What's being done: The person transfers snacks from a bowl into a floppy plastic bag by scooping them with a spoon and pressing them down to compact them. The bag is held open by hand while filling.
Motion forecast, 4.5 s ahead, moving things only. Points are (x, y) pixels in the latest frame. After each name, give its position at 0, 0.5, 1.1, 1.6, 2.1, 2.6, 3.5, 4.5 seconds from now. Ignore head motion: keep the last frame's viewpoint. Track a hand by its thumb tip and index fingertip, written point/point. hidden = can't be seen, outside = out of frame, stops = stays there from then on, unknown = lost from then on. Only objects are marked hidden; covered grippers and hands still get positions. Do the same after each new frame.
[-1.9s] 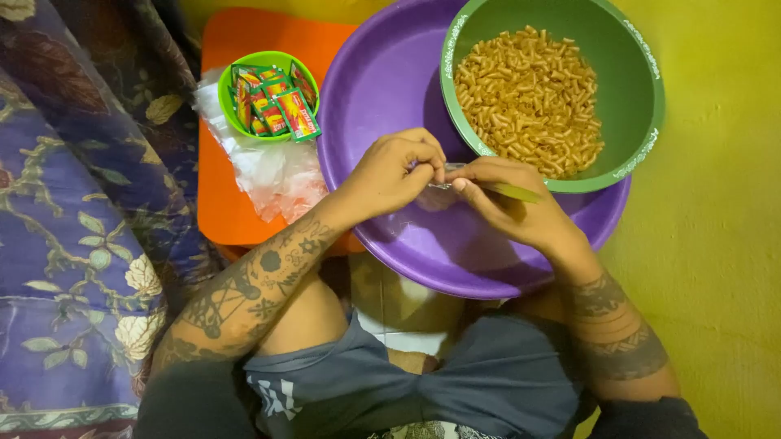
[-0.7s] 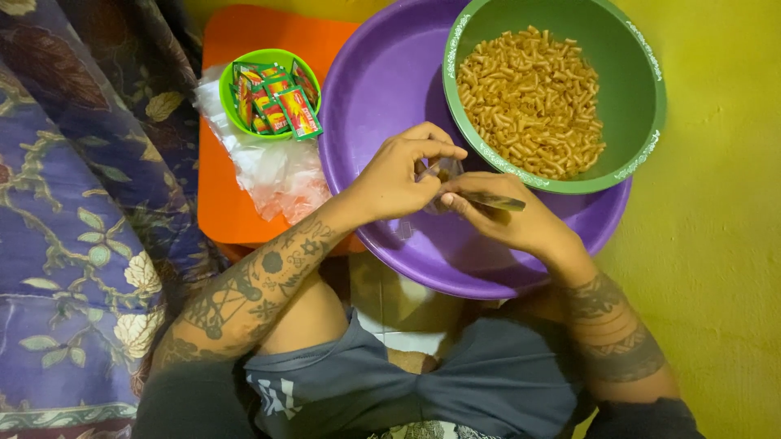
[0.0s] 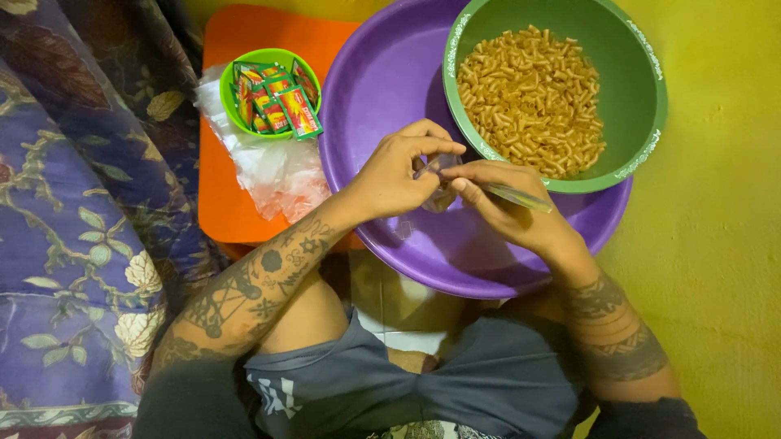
small clear plastic bag: (441, 185) (441, 186) (440, 183) (439, 181) (440, 174) (434, 147) (449, 169) (450, 173)
metal spoon: (493, 189) (494, 189) (482, 195) (489, 193) (511, 189) (603, 116) (602, 114) (536, 176)
left hand: (426, 174)/(461, 151) (429, 170)/(461, 146) (431, 173)/(462, 150) (426, 231)/(446, 151) (444, 217)/(458, 168) (441, 189)/(449, 138) (453, 209)/(452, 179) (450, 210)/(457, 173)
right hand: (458, 183)/(444, 176) (461, 183)/(446, 177) (448, 195)/(433, 186) (456, 187)/(441, 179) (472, 175)/(452, 168) (592, 101)/(573, 86) (585, 106)/(561, 117) (498, 162)/(482, 153)

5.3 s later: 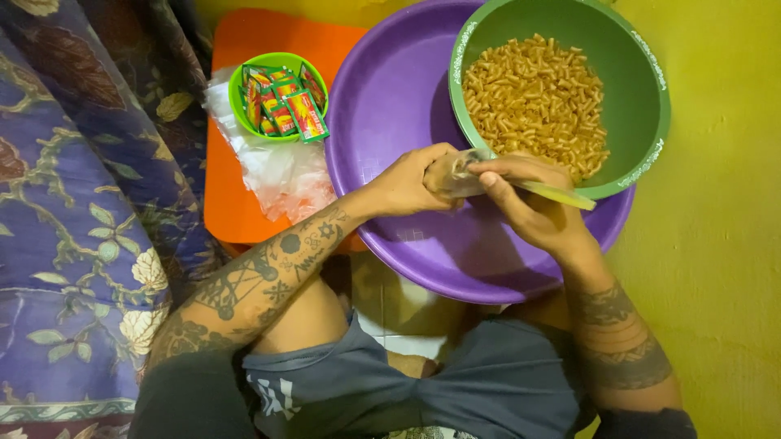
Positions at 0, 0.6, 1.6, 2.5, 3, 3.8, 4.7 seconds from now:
metal spoon: (520, 184) (535, 174) (511, 181) (526, 181) (527, 180) (524, 182) (530, 182)
right hand: (488, 175)/(471, 170) (500, 165)/(485, 159) (477, 174)/(463, 167) (487, 170)/(472, 164) stops

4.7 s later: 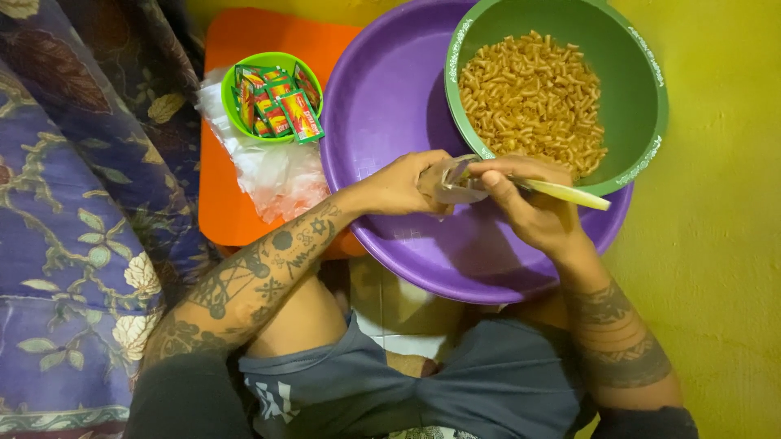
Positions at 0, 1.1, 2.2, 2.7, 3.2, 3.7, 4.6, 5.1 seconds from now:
small clear plastic bag: (448, 182) (445, 181) (440, 185) (440, 186) (442, 188) (436, 148) (436, 143) (456, 173)
metal spoon: (526, 183) (515, 185) (496, 192) (494, 193) (504, 191) (590, 129) (622, 112) (552, 144)
left hand: (446, 215)/(457, 182) (455, 214)/(469, 181) (447, 220)/(462, 184) (447, 221)/(460, 186) (445, 217)/(456, 186) (451, 188)/(451, 143) (441, 181)/(446, 147) (458, 211)/(463, 178)
right hand: (487, 172)/(468, 167) (478, 174)/(462, 167) (465, 186)/(451, 178) (463, 187)/(447, 175) (469, 182)/(454, 177) (569, 108)/(558, 115) (605, 105)/(588, 114) (522, 131)/(509, 128)

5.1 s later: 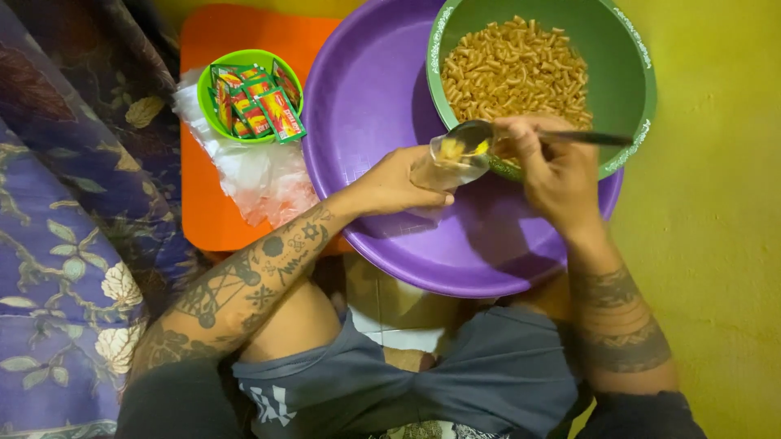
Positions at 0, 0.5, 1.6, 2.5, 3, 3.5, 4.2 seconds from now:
small clear plastic bag: (447, 168) (437, 172) (437, 174) stops
metal spoon: (541, 135) (508, 176) (505, 163) (495, 175) (496, 178) (496, 176) (486, 183)
right hand: (510, 123)/(498, 122) (470, 174)/(460, 162) (487, 165)/(478, 159) (476, 177)/(464, 168) (474, 177)/(463, 169) (477, 176)/(466, 168) (466, 184)/(459, 177)

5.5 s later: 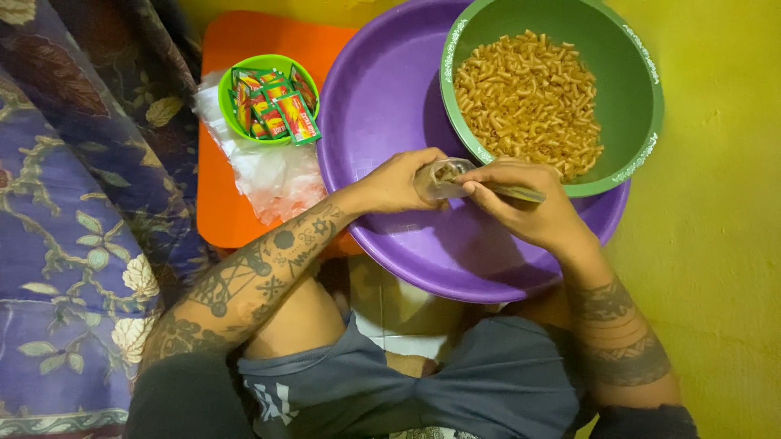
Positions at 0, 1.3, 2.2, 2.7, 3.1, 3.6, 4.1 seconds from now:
small clear plastic bag: (441, 180) (439, 181) (416, 117) (426, 133) (449, 166) (441, 175) (441, 171)
metal spoon: (492, 187) (491, 186) (585, 104) (600, 115) (542, 139) (499, 178) (495, 169)
left hand: (445, 209)/(451, 174) (448, 211)/(451, 174) (425, 162)/(427, 112) (427, 177)/(440, 136) (445, 210)/(459, 171) (441, 215)/(452, 172) (441, 211)/(449, 169)
right hand: (470, 187)/(463, 182) (471, 183)/(457, 179) (584, 97)/(575, 96) (604, 101)/(581, 109) (538, 126)/(517, 126) (475, 183)/(468, 173) (478, 173)/(469, 168)

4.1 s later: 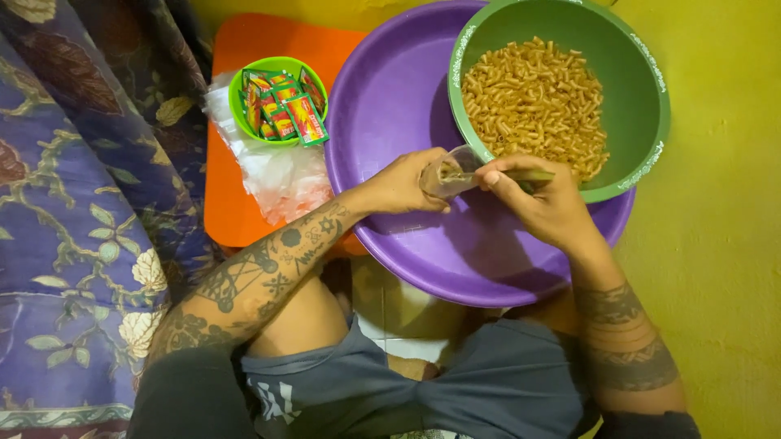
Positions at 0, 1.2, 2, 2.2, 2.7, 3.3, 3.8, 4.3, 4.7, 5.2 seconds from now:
metal spoon: (502, 174) (523, 169) (497, 177) (521, 170) (520, 176) (505, 179) (496, 178) (491, 179) (508, 179) (500, 180)
right hand: (485, 177)/(476, 172) (508, 168)/(499, 160) (484, 182)/(477, 175) (505, 169)/(493, 164) (500, 170)/(491, 167) (483, 176)/(480, 174) (480, 183)/(475, 176) (474, 182)/(465, 175) (488, 179)/(479, 174) (490, 182)/(477, 177)

